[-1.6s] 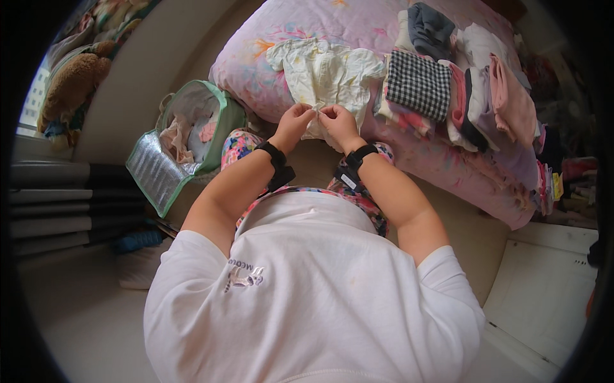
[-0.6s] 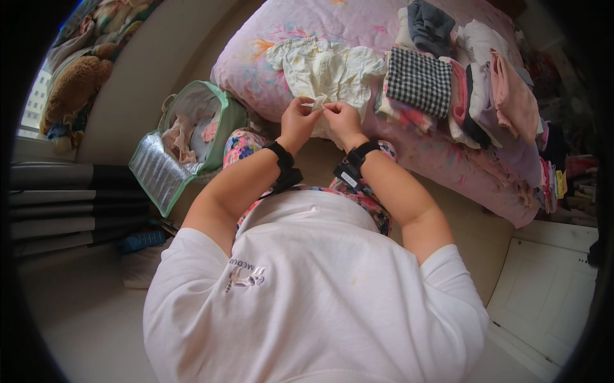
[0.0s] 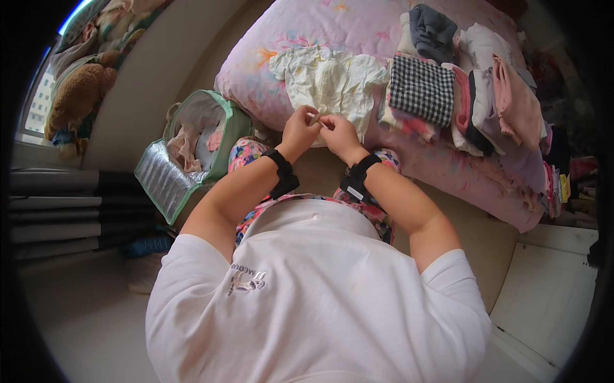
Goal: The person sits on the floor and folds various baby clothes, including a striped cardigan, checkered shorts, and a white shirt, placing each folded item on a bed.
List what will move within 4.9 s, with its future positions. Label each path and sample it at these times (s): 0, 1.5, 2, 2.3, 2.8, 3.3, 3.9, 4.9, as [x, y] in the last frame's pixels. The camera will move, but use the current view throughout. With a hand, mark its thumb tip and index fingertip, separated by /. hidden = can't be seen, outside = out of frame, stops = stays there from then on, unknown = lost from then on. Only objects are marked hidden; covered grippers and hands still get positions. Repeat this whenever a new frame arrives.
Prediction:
white patterned baby shirt: [329, 87] [314, 68] [317, 77] [316, 71] [316, 60] [318, 78] [323, 49] [314, 69]
left hand: [320, 124]/[315, 115] [266, 48]/[262, 58] [271, 85]/[269, 92] [262, 58]/[265, 67] [281, 40]/[277, 41] [293, 53]/[288, 54] [295, 29]/[294, 25] [282, 58]/[282, 59]
right hand: [320, 125]/[319, 120] [361, 52]/[373, 47] [382, 65]/[389, 73] [375, 60]/[379, 66] [332, 61]/[334, 56] [354, 70]/[362, 76] [360, 44]/[363, 42] [348, 71]/[347, 75]

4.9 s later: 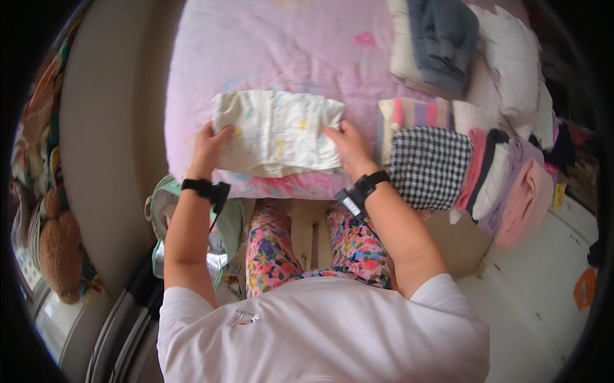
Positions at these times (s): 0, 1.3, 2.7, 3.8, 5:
white patterned baby shirt: [278, 132] [423, 173] [428, 173] stops
pale pink baby garment: [173, 225] [173, 225] [174, 223] [272, 248] [329, 227]
left hand: [231, 128]/[230, 122] [400, 169]/[406, 136] [185, 235]/[183, 231] [269, 300]/[275, 290] [335, 252]/[324, 234]
right hand: [324, 128]/[323, 123] [428, 201]/[427, 208] [327, 195]/[326, 192] [316, 262]/[334, 246] [350, 246]/[330, 231]

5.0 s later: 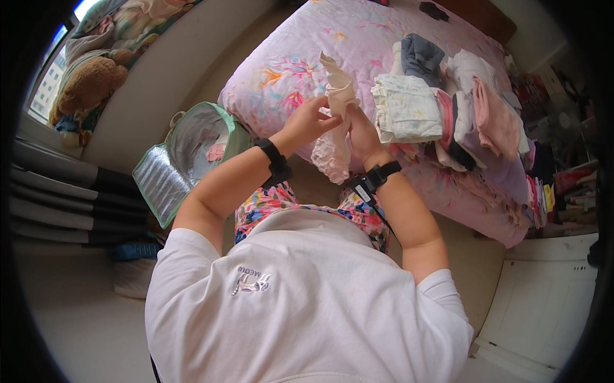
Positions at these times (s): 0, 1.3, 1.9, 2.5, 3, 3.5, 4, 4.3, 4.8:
pale pink baby garment: [336, 120] [313, 136] [337, 128] [343, 134] [322, 140] [309, 155] [343, 132] [339, 128] [318, 131]
left hand: [339, 120]/[333, 107] [290, 79]/[289, 74] [288, 118]/[280, 95] [327, 124]/[319, 88] [308, 103]/[311, 96] [336, 114]/[352, 87] [311, 117]/[317, 101] [315, 92]/[317, 93] [317, 90]/[318, 81]
right hand: [352, 104]/[338, 103] [374, 101]/[376, 98] [352, 98]/[347, 96] [382, 103]/[367, 102] [346, 139]/[344, 138] [340, 123]/[345, 102] [385, 101]/[376, 90] [396, 98]/[379, 91] [371, 108]/[370, 107]

